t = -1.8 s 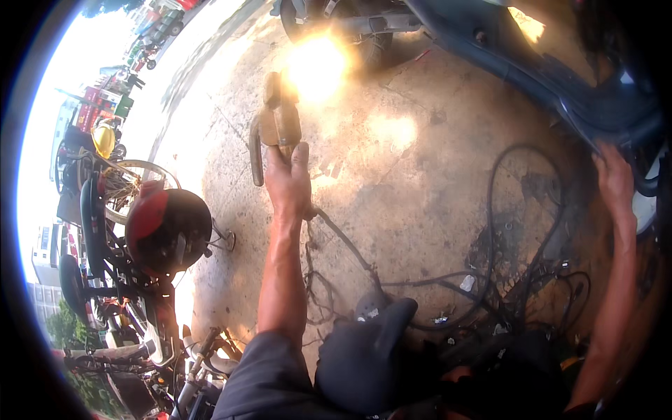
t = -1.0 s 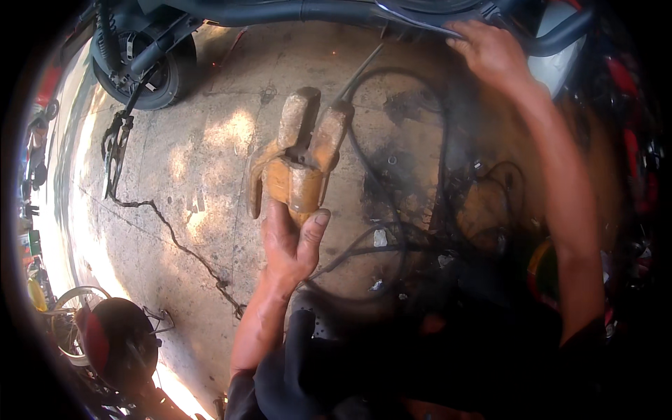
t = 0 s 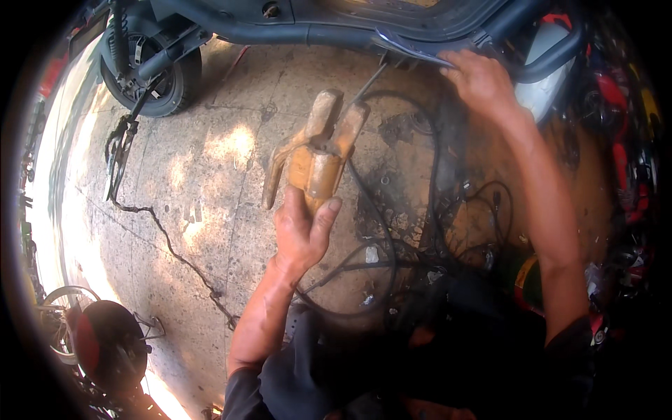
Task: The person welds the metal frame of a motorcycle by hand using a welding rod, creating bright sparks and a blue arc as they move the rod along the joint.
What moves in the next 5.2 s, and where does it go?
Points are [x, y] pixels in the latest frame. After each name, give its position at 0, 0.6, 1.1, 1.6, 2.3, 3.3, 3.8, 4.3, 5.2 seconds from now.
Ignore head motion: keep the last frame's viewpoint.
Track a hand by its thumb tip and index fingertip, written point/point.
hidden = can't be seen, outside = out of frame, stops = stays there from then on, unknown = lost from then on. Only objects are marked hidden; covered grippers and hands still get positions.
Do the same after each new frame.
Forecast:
orange electrode holder with welding rod: [316, 166] [291, 152] [287, 150] [315, 159] [319, 164] [317, 174] [299, 187] [266, 226] [285, 214]
silver metal ground clamp with cable: [119, 152] [119, 152] [119, 152] [119, 152] [119, 152] [119, 152] [119, 152] [119, 152] [108, 171]
left hand: [338, 199]/[313, 176] [315, 179]/[307, 169] [307, 183]/[300, 171] [335, 195]/[313, 170] [337, 194]/[315, 174] [337, 202]/[314, 185] [316, 219]/[310, 205] [266, 218]/[276, 218] [113, 167]/[121, 178]
right hand: [448, 65]/[444, 53] [449, 65]/[444, 52] [448, 64]/[445, 51] [448, 64]/[445, 51] [448, 64]/[445, 50] [449, 64]/[445, 50] [448, 67]/[444, 51] [389, 177]/[378, 156] [419, 207]/[406, 188]

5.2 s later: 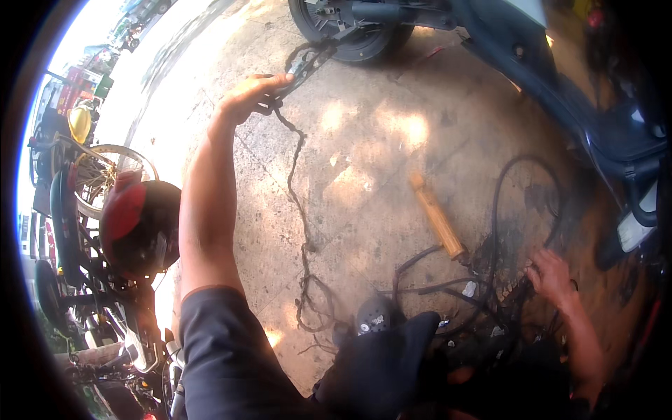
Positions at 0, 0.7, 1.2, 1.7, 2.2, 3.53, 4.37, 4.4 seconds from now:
orange electrode holder with welding rod: [437, 217] [437, 217] [437, 217] [437, 217] [437, 217] [437, 217] [458, 220] [468, 225]
silver metal ground clamp with cable: [298, 71] [299, 67] [392, 118] [536, 268] [571, 209] hidden [198, 126] [201, 124]
left hand: [292, 71]/[284, 86] [293, 89]/[281, 98] [327, 130]/[339, 100] [504, 310]/[495, 284] [582, 227]/[585, 231] [60, 209]/[54, 196] [208, 153]/[211, 137] [209, 153]/[213, 137]
right hand: [531, 269]/[531, 250] [535, 261]/[536, 245] [607, 195]/[615, 177] [607, 184]/[610, 179] [608, 186]/[608, 177] [464, 310]/[465, 301] [470, 248]/[474, 227] [477, 254]/[481, 232]

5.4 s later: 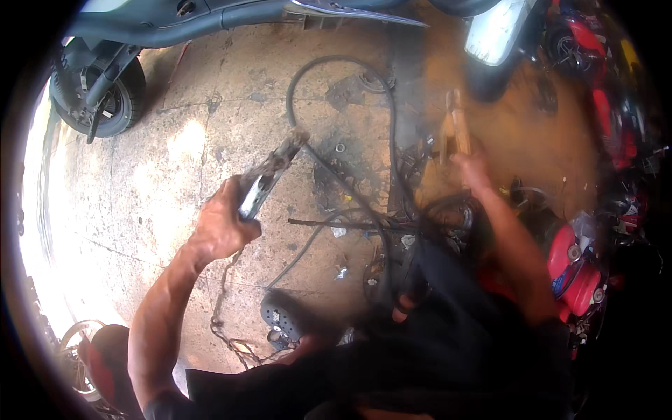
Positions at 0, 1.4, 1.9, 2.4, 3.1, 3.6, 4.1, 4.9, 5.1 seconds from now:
orange electrode holder with welding rod: [458, 131] [433, 133] [427, 135] [422, 136] [433, 145] [449, 156] [449, 185] [271, 281] [272, 257]
silver metal ground clamp with cable: [269, 176] [269, 54] [267, 55] [332, 89] [357, 69] [337, 72] stops
left hand: [247, 222]/[248, 177] [237, 82]/[228, 61] [239, 83]/[226, 64] [340, 127]/[335, 113] [374, 99]/[386, 82] [334, 102]/[294, 89] [466, 235]/[449, 198] [331, 271]/[311, 256] [328, 256]/[311, 247]
right hand: [454, 152]/[457, 145] [433, 162]/[434, 152] [428, 168]/[429, 157] [421, 163]/[428, 154] [432, 172]/[436, 160] [444, 186]/[447, 169] [438, 224]/[459, 189] [379, 23]/[363, 3] [379, 17]/outside

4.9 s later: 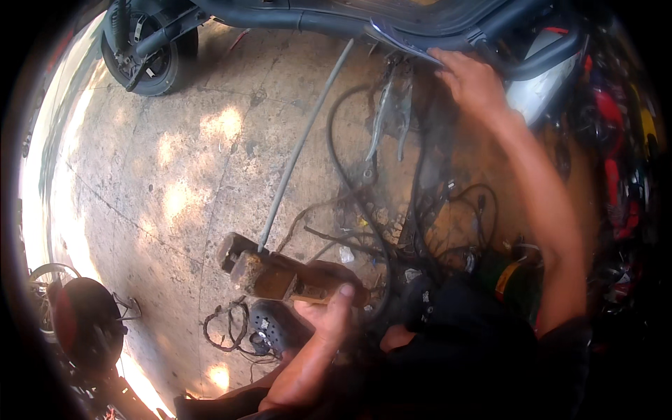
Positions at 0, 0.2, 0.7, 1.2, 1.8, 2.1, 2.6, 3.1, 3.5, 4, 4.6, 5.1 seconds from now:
orange electrode holder with welding rod: [289, 279] [293, 258] [307, 212] [323, 183] [324, 174] [308, 167] [312, 171] [315, 164] [306, 173] [309, 174] [310, 168] [300, 161]
left hand: [350, 283]/[333, 265] [347, 269]/[332, 257] [342, 225]/[324, 212] [357, 204]/[337, 184] [357, 193]/[340, 181] [344, 178]/[338, 178] [346, 193]/[326, 171] [346, 188]/[329, 169] [339, 191]/[329, 184] [339, 195]/[328, 188] [343, 190]/[329, 180] [331, 180]/[323, 181]

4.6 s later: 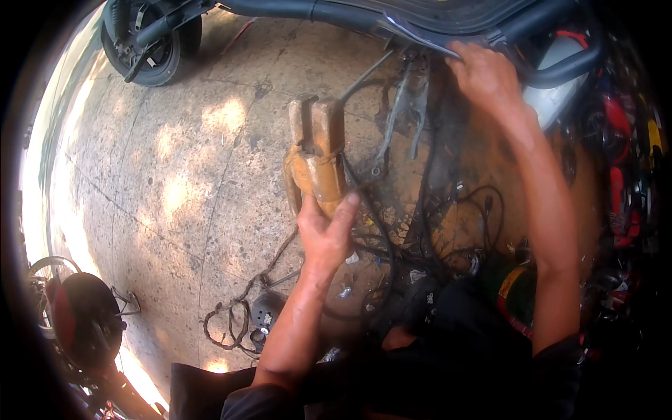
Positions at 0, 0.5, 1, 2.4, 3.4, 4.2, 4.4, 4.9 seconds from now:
orange electrode holder with welding rod: [318, 168] [308, 160] [300, 175] [309, 165] [319, 166] [259, 141] [202, 185] [297, 164]
left hand: [352, 192]/[337, 181] [341, 182]/[332, 182] [304, 164]/[322, 177] [341, 186]/[330, 182] [351, 187]/[345, 182] [285, 174]/[264, 158] [223, 199]/[235, 186] [327, 190]/[318, 180]

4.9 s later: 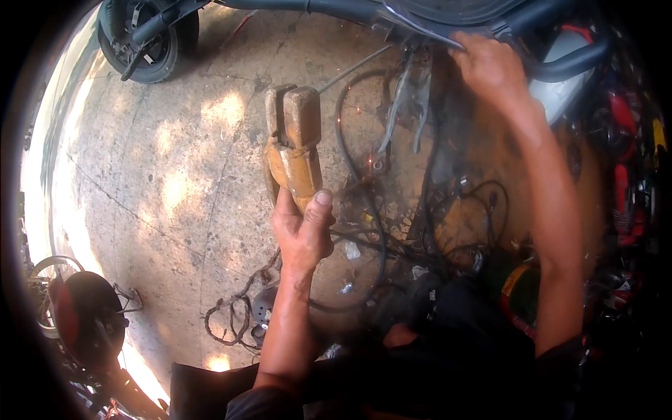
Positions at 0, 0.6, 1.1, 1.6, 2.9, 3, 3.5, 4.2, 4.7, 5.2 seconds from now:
orange electrode holder with welding rod: [294, 160] [301, 151] [305, 151] [354, 174] [304, 150] [305, 151] [346, 175] [309, 163] [314, 155] [281, 182]
left hand: [325, 187]/[316, 176] [328, 178]/[319, 165] [330, 177]/[322, 167] [371, 200]/[336, 167] [333, 177]/[321, 161] [334, 175]/[322, 161] [369, 202]/[335, 165] [340, 187]/[322, 168] [344, 185]/[326, 163] [295, 194]/[309, 187]

